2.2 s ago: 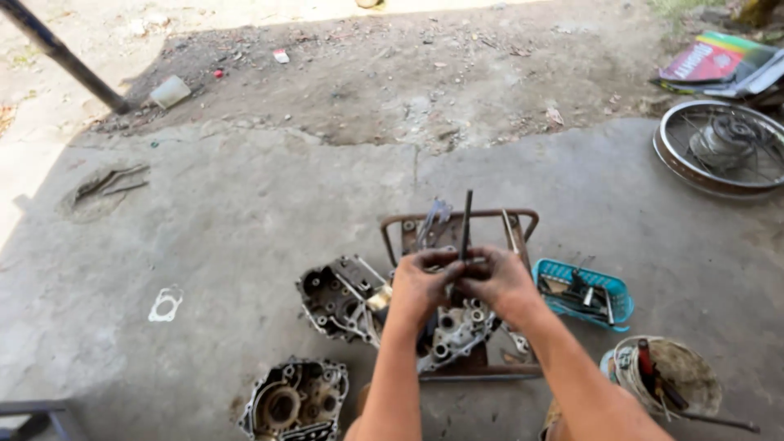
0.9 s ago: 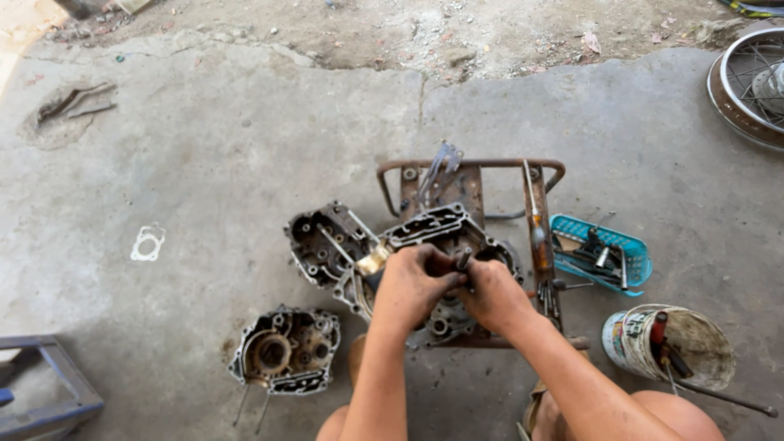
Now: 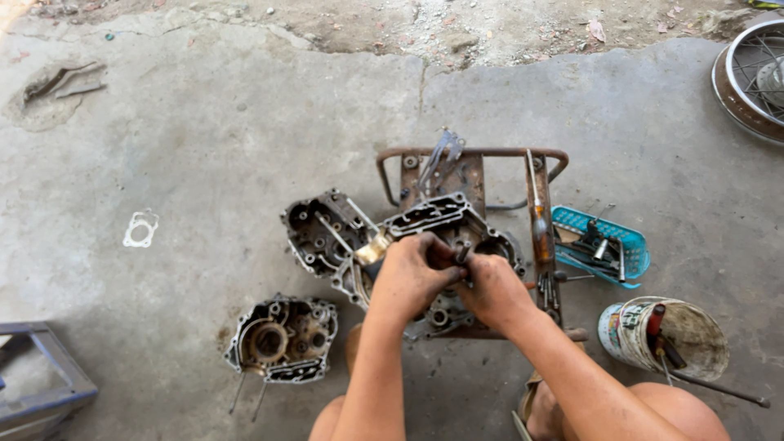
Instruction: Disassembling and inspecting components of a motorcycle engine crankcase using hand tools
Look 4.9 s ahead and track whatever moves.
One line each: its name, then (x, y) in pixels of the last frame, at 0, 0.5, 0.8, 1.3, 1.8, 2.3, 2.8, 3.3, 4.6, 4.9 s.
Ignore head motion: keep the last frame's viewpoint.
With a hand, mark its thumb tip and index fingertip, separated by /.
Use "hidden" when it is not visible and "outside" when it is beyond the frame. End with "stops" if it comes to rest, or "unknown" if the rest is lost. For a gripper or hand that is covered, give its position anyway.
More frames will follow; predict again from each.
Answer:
dark metal punch rod: (462, 257) (460, 257) (462, 255) (451, 264) (444, 263) (431, 256) (439, 256) (488, 249) (592, 261) (586, 268)
left hand: (460, 276)/(453, 259) (465, 270)/(468, 255) (467, 269)/(468, 256) (463, 275)/(460, 263) (455, 271)/(443, 272) (433, 254)/(435, 241) (444, 260)/(446, 248) (496, 250)/(496, 245) (606, 273)/(614, 265) (600, 280)/(604, 273)
right hand: (457, 283)/(466, 279) (450, 291)/(459, 284) (447, 290)/(461, 285) (443, 283)/(455, 283) (447, 295)/(444, 265) (430, 292)/(434, 259) (437, 293)/(441, 269) (480, 283)/(489, 257) (577, 293)/(585, 289) (567, 304)/(578, 302)

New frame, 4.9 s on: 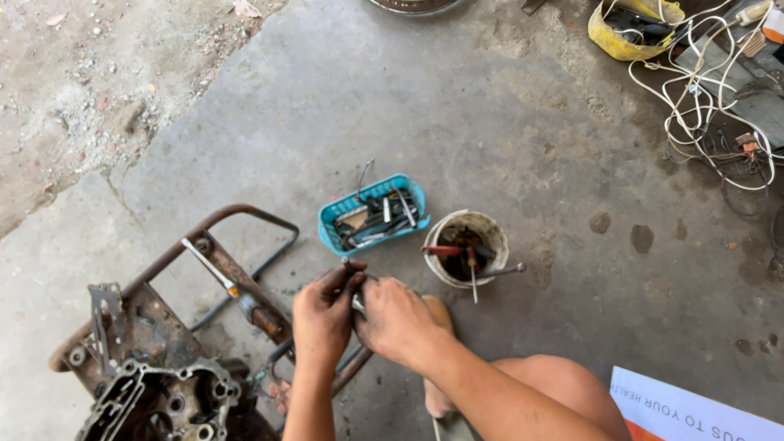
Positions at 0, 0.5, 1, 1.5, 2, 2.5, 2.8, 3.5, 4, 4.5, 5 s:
dark metal punch rod: (347, 274) (390, 264) (407, 270) (416, 266) (414, 258) (392, 248) (325, 285) outside outside (201, 432) (178, 438)
red-handled hammer: (446, 250) (446, 250) (443, 244) (445, 252) (443, 250) (446, 240) (380, 262) outside outside outside outside
left hand: (356, 283)/(360, 269) (400, 266)/(404, 255) (414, 274)/(420, 265) (424, 270)/(429, 263) (418, 264)/(423, 260) (402, 255)/(407, 249) (335, 286)/(340, 280) outside outside/(218, 416) (231, 422)/(244, 436) (173, 429)/outside
right hand: (360, 315)/(372, 300) (408, 277)/(411, 253) (422, 277)/(437, 258) (428, 271)/(429, 272) (424, 265)/(428, 266) (411, 249)/(422, 249) (351, 261)/(374, 250) (250, 430)/(235, 412) outside (170, 427)/(181, 428) (232, 381)/(259, 406)

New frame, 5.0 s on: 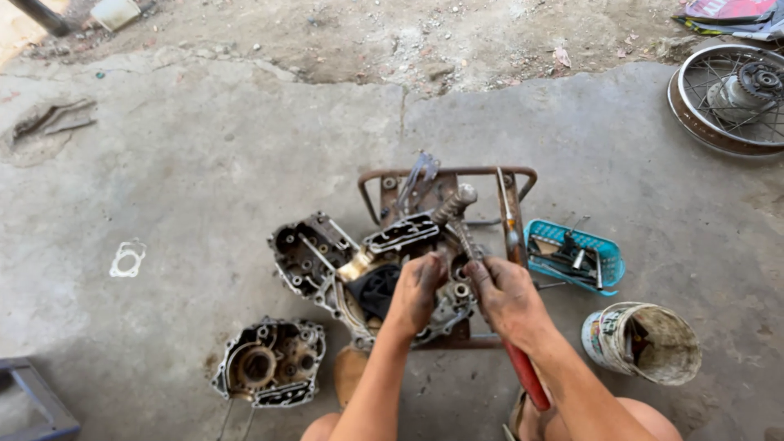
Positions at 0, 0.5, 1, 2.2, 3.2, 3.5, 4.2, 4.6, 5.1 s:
dark metal punch rod: (432, 265) (426, 255) (430, 257) (442, 259) (430, 253) (431, 262) (433, 258) (439, 249) (435, 249)
red-handled hammer: (489, 289) (497, 298) (483, 305) (478, 304) (477, 312) (474, 304) (476, 304) (492, 302) (510, 313)
left hand: (439, 257)/(440, 286) (428, 239)/(440, 275) (432, 245)/(431, 277) (445, 252)/(444, 280) (429, 246)/(433, 274) (439, 247)/(434, 278) (447, 251)/(442, 273) (445, 264)/(460, 246) (446, 251)/(446, 244)
right hand: (474, 263)/(478, 292) (481, 272)/(484, 305) (468, 282)/(471, 303) (466, 293)/(471, 304) (465, 298)/(470, 312) (463, 292)/(467, 307) (465, 291)/(469, 304) (480, 287)/(486, 302) (494, 301)/(483, 288)

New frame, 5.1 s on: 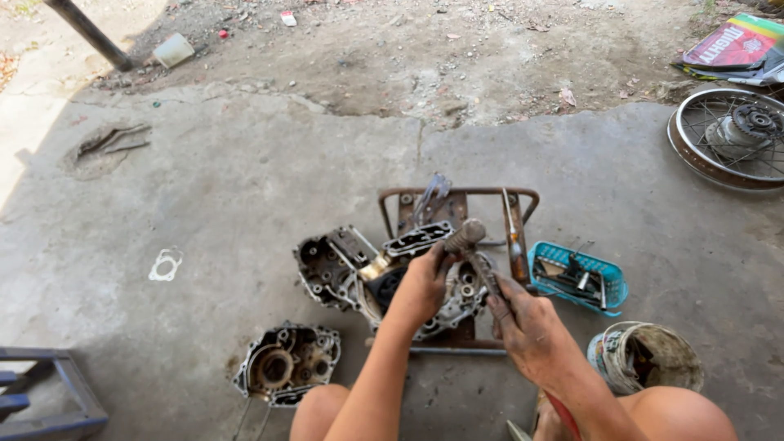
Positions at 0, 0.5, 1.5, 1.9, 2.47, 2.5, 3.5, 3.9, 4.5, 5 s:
right hand: (493, 305)/(484, 294) (489, 299)/(476, 261) (494, 308)/(479, 259) (495, 310)/(480, 259) (492, 311)/(477, 262) stops

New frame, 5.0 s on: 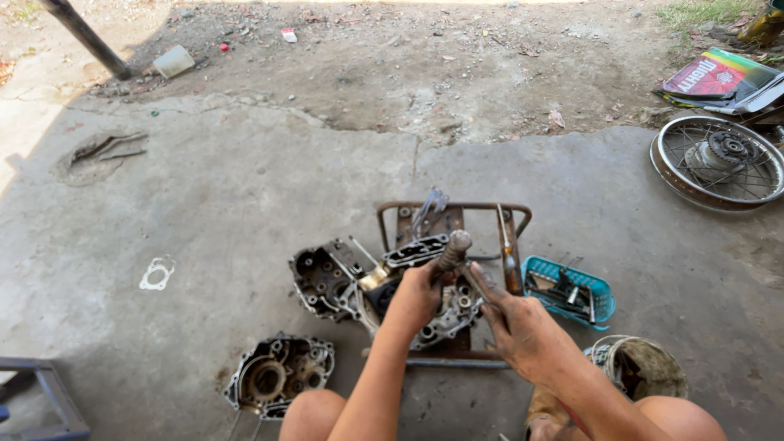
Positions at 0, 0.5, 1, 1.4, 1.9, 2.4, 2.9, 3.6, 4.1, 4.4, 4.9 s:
left hand: (439, 284)/(452, 270) (440, 285)/(453, 266) (445, 284)/(454, 273) (442, 285)/(454, 269) (444, 301)/(445, 288) (438, 308)/(444, 295) (434, 308)/(445, 295) (440, 305)/(442, 293) stops

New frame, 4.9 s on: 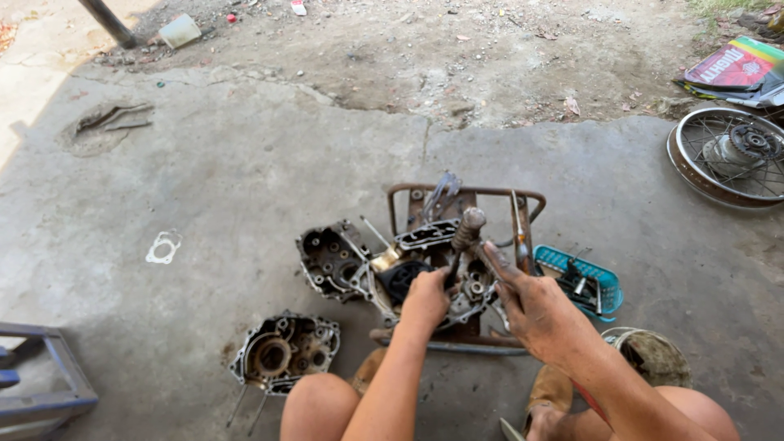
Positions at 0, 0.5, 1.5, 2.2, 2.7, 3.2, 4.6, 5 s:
dark metal punch rod: (454, 266) (454, 267) (453, 265) (455, 266) (453, 271) (427, 244) (443, 275) (443, 279)
red-handled hammer: (521, 298) (519, 299) (522, 292) (560, 268) (518, 306) (528, 309) (523, 324) (514, 326)
left hand: (452, 291)/(453, 278) (453, 292)/(453, 279) (448, 288)/(452, 277) (454, 290)/(454, 280) (454, 290)/(453, 272) (438, 277)/(440, 266) (453, 282)/(450, 284) (453, 292)/(454, 282)
right hand: (506, 296)/(483, 252) (505, 297)/(482, 254) (502, 288)/(484, 273) (534, 257)/(529, 186) (504, 304)/(485, 259) (514, 297)/(499, 252) (508, 308)/(501, 268) (495, 310)/(486, 270)

